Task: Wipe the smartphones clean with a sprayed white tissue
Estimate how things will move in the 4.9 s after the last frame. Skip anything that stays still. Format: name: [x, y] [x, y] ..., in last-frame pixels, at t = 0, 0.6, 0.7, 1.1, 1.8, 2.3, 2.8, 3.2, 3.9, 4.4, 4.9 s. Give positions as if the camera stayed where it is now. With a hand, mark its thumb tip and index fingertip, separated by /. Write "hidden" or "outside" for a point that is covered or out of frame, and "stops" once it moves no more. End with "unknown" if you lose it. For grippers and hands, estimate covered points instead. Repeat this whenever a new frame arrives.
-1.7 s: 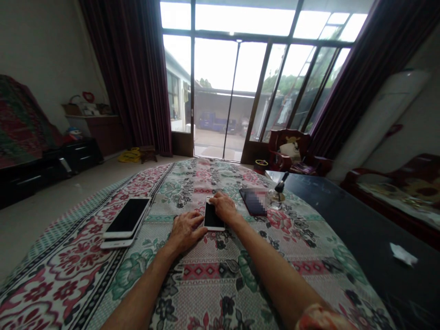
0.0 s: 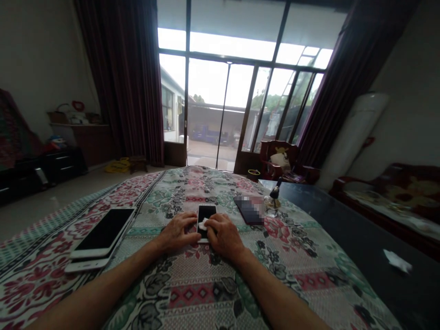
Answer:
small wadded white tissue: [203, 225] [202, 223] [201, 221] [199, 210] [198, 229] [200, 205] [207, 225] [205, 220] [202, 217] [203, 218] [202, 230]
left hand: [199, 235]/[201, 223] [200, 242]/[197, 219] [200, 242]/[196, 216] [199, 241]/[196, 214] [200, 243]/[197, 217] [200, 242]/[198, 216] [201, 242]/[200, 217] [200, 241]/[200, 217] [200, 241]/[197, 218] [200, 241]/[197, 221] [198, 245]/[198, 217]
right hand: [209, 226]/[204, 227] [207, 227]/[203, 229] [206, 225]/[203, 227] [200, 208]/[200, 213] [204, 230]/[197, 233] [203, 206]/[201, 209] [215, 228]/[206, 229] [211, 222]/[204, 223] [211, 223]/[202, 222] [212, 223]/[202, 223] [215, 230]/[201, 237]

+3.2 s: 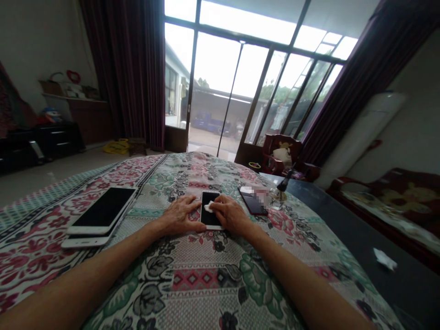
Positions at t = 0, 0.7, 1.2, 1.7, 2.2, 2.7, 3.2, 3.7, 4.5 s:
small wadded white tissue: [209, 207] [206, 204] [207, 205] [206, 217] [205, 216] [219, 216] [209, 217] [214, 220] [214, 207]
right hand: [216, 210]/[208, 210] [216, 211]/[206, 209] [217, 210]/[206, 210] [219, 217]/[205, 223] [218, 219]/[205, 221] [230, 215]/[218, 221] [220, 221]/[207, 222] [225, 219]/[213, 226] [221, 212]/[210, 212]

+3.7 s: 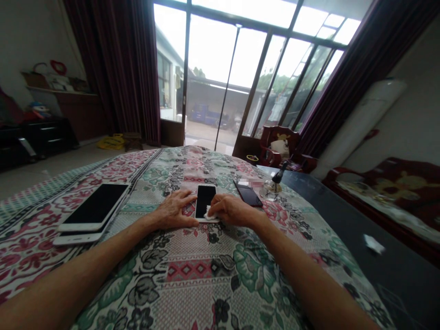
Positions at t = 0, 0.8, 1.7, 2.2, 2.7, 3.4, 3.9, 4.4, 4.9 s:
small wadded white tissue: [209, 213] [209, 200] [199, 189] [200, 188] [203, 202] [201, 197] [198, 193] [202, 186] [203, 201]
right hand: [219, 212]/[208, 219] [216, 205]/[205, 205] [201, 193]/[198, 197] [203, 191]/[199, 194] [207, 203]/[202, 206] [204, 200]/[201, 203] [202, 195]/[200, 200] [204, 187]/[202, 191] [208, 202]/[204, 205]

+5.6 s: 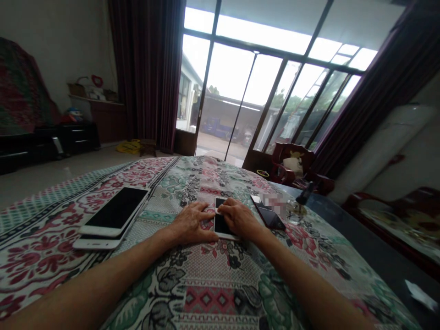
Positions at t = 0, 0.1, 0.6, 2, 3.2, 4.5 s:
small wadded white tissue: [217, 210] [219, 213] [217, 200] [218, 202] [220, 198] [225, 204]
right hand: [223, 212]/[219, 215] [225, 216]/[220, 218] [220, 201]/[219, 206] [222, 205]/[220, 209] [224, 200]/[221, 204] [230, 204]/[224, 205]

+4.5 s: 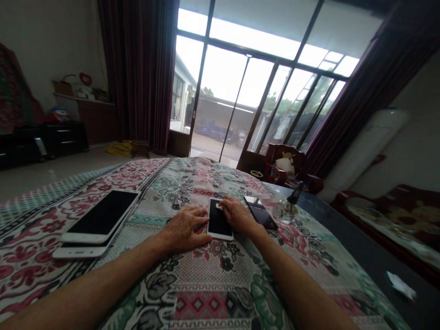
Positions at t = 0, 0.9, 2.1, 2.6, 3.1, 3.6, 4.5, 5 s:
white smartphone with black screen: [220, 219] [223, 226] stops
small wadded white tissue: [219, 205] [223, 205] [216, 205] [214, 208] [217, 219] [214, 213] [214, 213] [214, 216]
left hand: [210, 237]/[213, 225] [212, 246]/[216, 229] [213, 246]/[216, 232] [213, 248]/[216, 232] [214, 248]/[215, 235] [214, 248]/[216, 233] [214, 247]/[214, 233] [215, 247]/[208, 239]
right hand: [224, 205]/[218, 206] [228, 205]/[221, 207] [219, 205]/[218, 211] [219, 210]/[216, 214] [222, 220]/[219, 226] [219, 214]/[218, 220] [219, 215]/[218, 220] [215, 224]/[213, 227]

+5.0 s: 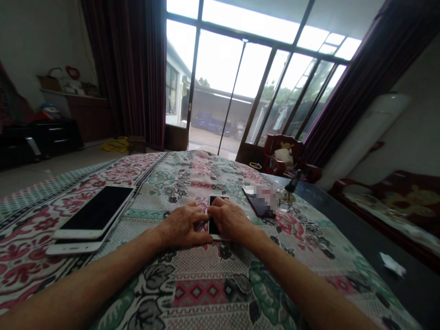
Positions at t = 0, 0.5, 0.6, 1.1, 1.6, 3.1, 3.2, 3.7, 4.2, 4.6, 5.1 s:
small wadded white tissue: [211, 208] [211, 212] [212, 208] [212, 212] [213, 213] [211, 201] [211, 203] [211, 204] [212, 209] [211, 203] [213, 196]
right hand: [213, 215]/[211, 218] [215, 213]/[214, 218] [215, 209]/[215, 214] [217, 212]/[217, 219] [218, 214]/[217, 220] [215, 203]/[214, 209] [215, 205]/[214, 211] [215, 204]/[215, 211] [216, 210]/[216, 216] [214, 204]/[215, 211] [215, 197]/[215, 202]

